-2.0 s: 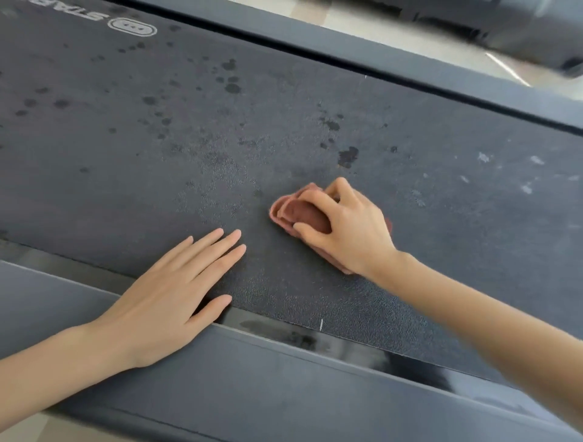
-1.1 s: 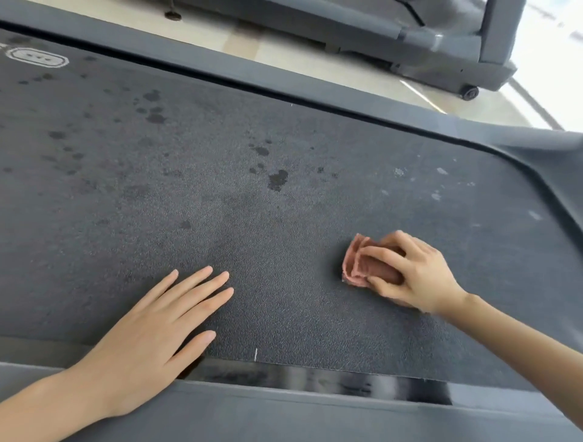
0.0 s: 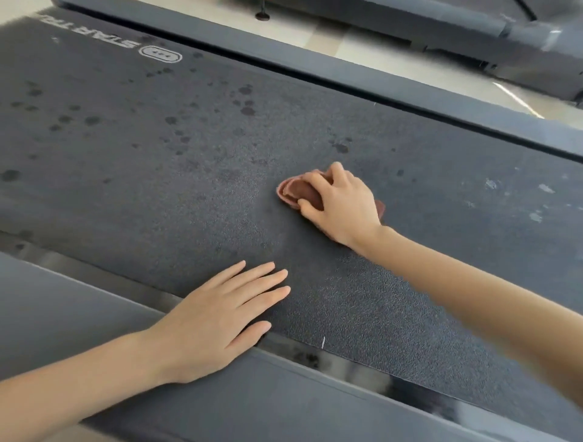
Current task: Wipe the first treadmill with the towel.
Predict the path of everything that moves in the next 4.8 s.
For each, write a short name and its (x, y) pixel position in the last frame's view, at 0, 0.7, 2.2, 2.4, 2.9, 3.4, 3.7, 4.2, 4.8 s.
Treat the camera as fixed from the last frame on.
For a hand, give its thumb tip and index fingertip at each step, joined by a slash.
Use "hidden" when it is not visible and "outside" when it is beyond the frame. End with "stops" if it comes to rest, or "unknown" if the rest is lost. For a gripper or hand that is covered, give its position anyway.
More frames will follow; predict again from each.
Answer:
reddish-brown folded towel: (321, 196) (266, 244) (275, 224) (322, 159) (274, 174) (246, 261) (287, 155) (253, 146) (194, 209)
left hand: (269, 319)/(286, 288) (166, 288)/(179, 253) (162, 287)/(180, 253) (163, 285)/(181, 250) (164, 287)/(182, 251) (165, 287)/(180, 249) (149, 279)/(169, 240) (104, 262)/(135, 233) (72, 264)/(113, 245)
right hand: (301, 197)/(309, 176) (246, 251)/(250, 223) (257, 229)/(255, 198) (301, 146)/(316, 132) (255, 172)/(261, 148) (230, 278)/(226, 252) (261, 144)/(275, 129) (232, 137)/(242, 123) (181, 218)/(188, 194)

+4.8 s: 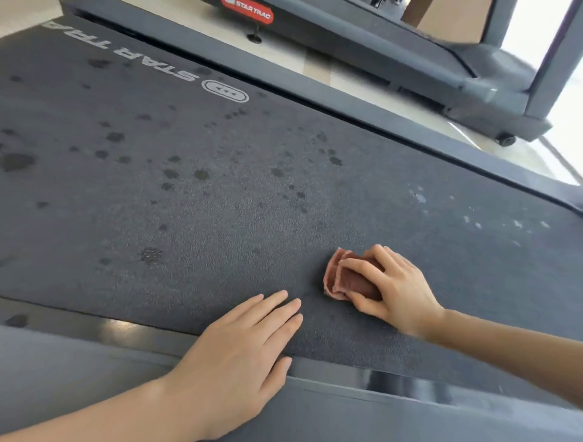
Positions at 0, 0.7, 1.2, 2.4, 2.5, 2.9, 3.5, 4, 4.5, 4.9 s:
reddish-brown folded towel: (363, 278) (320, 222) (323, 242) (272, 287) (270, 276) (227, 219) (199, 287) (183, 209) (214, 158) (110, 275)
left hand: (286, 361)/(293, 326) (252, 348)/(263, 300) (246, 344)/(259, 296) (181, 363)/(198, 321) (139, 353)/(160, 310) (27, 297)/(35, 247) (18, 302)/(40, 246) (5, 309)/(41, 249) (36, 298)/(59, 237) outside
right hand: (348, 287)/(345, 261) (301, 224)/(305, 200) (312, 250)/(306, 226) (252, 309)/(245, 277) (256, 297)/(248, 266) (198, 221)/(208, 197) (171, 310)/(165, 281) (152, 213)/(163, 187) (184, 147)/(200, 129) (87, 298)/(68, 268)

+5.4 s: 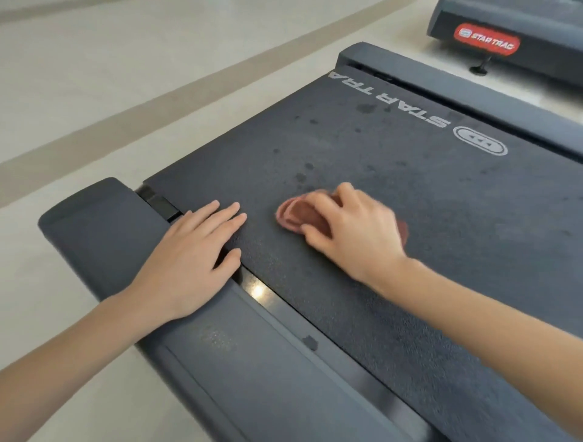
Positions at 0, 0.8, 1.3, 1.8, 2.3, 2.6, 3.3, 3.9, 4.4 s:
reddish-brown folded towel: (328, 221) (400, 370) (325, 201) (377, 318) (283, 270) (326, 305) (218, 217) (241, 128) (231, 199)
left hand: (241, 243)/(247, 208) (246, 251)/(244, 210) (242, 255)/(242, 211) (246, 253)/(244, 212) (190, 220)/(199, 190) (179, 203)/(191, 177) (161, 196)/(170, 156) (157, 192)/(159, 156) (155, 200)/(162, 174)
right hand: (307, 223)/(316, 199) (374, 377)/(359, 347) (299, 190)/(304, 170) (351, 341)/(335, 304) (248, 281)/(257, 256) (293, 314)/(291, 291) (190, 211)/(210, 199) (214, 116)/(233, 109) (205, 203)/(212, 189)

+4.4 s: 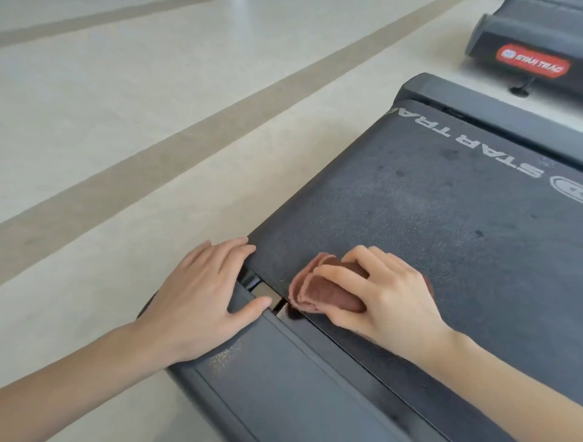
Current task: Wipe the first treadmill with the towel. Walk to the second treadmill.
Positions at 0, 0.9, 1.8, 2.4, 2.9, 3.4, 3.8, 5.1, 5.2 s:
reddish-brown folded towel: (348, 288) (465, 212) (391, 178) (461, 283) (556, 412) (372, 326) (271, 243) hidden hidden
left hand: (270, 296)/(255, 248) (369, 281)/(362, 240) (291, 268)/(285, 225) (304, 288)/(321, 227) (333, 291)/(347, 258) (327, 291)/(350, 255) (174, 235)/(192, 210) unknown
right hand: (320, 294)/(320, 270) (439, 200)/(449, 184) (366, 167)/(382, 156) (429, 279)/(443, 260) (527, 366)/(568, 374) (340, 307)/(364, 292) (246, 241)/(259, 219) unknown

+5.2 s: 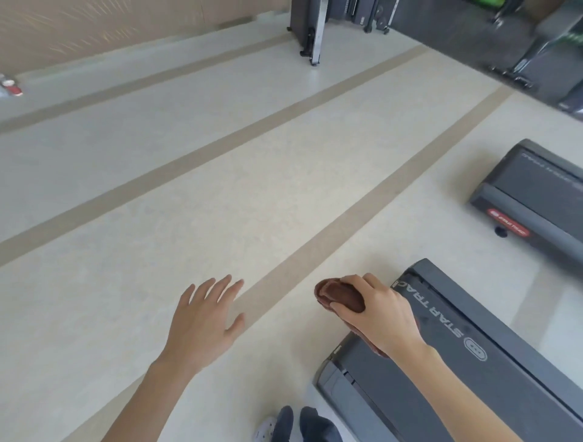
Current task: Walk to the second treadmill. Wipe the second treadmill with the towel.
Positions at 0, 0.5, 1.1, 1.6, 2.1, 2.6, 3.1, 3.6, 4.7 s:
reddish-brown folded towel: (353, 303) (374, 263) (445, 185) (464, 135) (521, 154) outside outside outside (477, 277)
left hand: (241, 312)/(236, 289) (280, 256)/(282, 229) (380, 176)/(391, 164) (425, 113)/(442, 112) (496, 126)/(519, 132) (573, 140)/outside outside outside (532, 299)/(520, 310)
right hand: (334, 303)/(339, 283) (357, 258)/(365, 244) (434, 177)/(442, 174) (459, 126)/(471, 129) (520, 146)/(534, 154) outside outside outside (486, 282)/(476, 287)

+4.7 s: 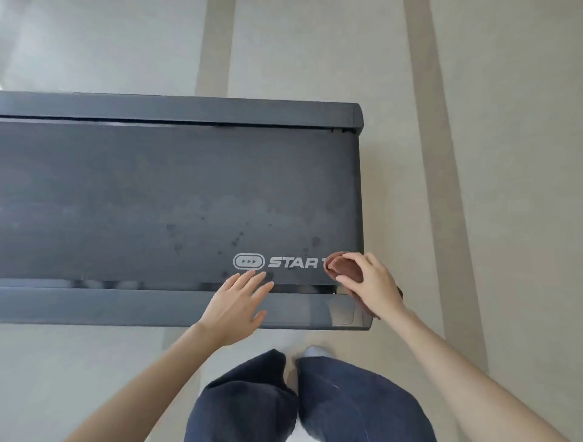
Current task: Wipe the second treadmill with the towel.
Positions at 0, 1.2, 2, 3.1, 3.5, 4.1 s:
reddish-brown folded towel: (353, 272) (326, 242) (334, 215) (292, 274) (289, 201) (279, 274)
left hand: (266, 310)/(271, 279) (288, 265)/(292, 243) (287, 269)/(290, 248) (260, 242)/(256, 219) (259, 248)/(257, 225) (243, 245)/(231, 215)
right hand: (337, 277)/(343, 258) (312, 243)/(321, 233) (322, 214)/(332, 205) (277, 277)/(281, 267) (275, 203)/(282, 192) (266, 279)/(267, 268)

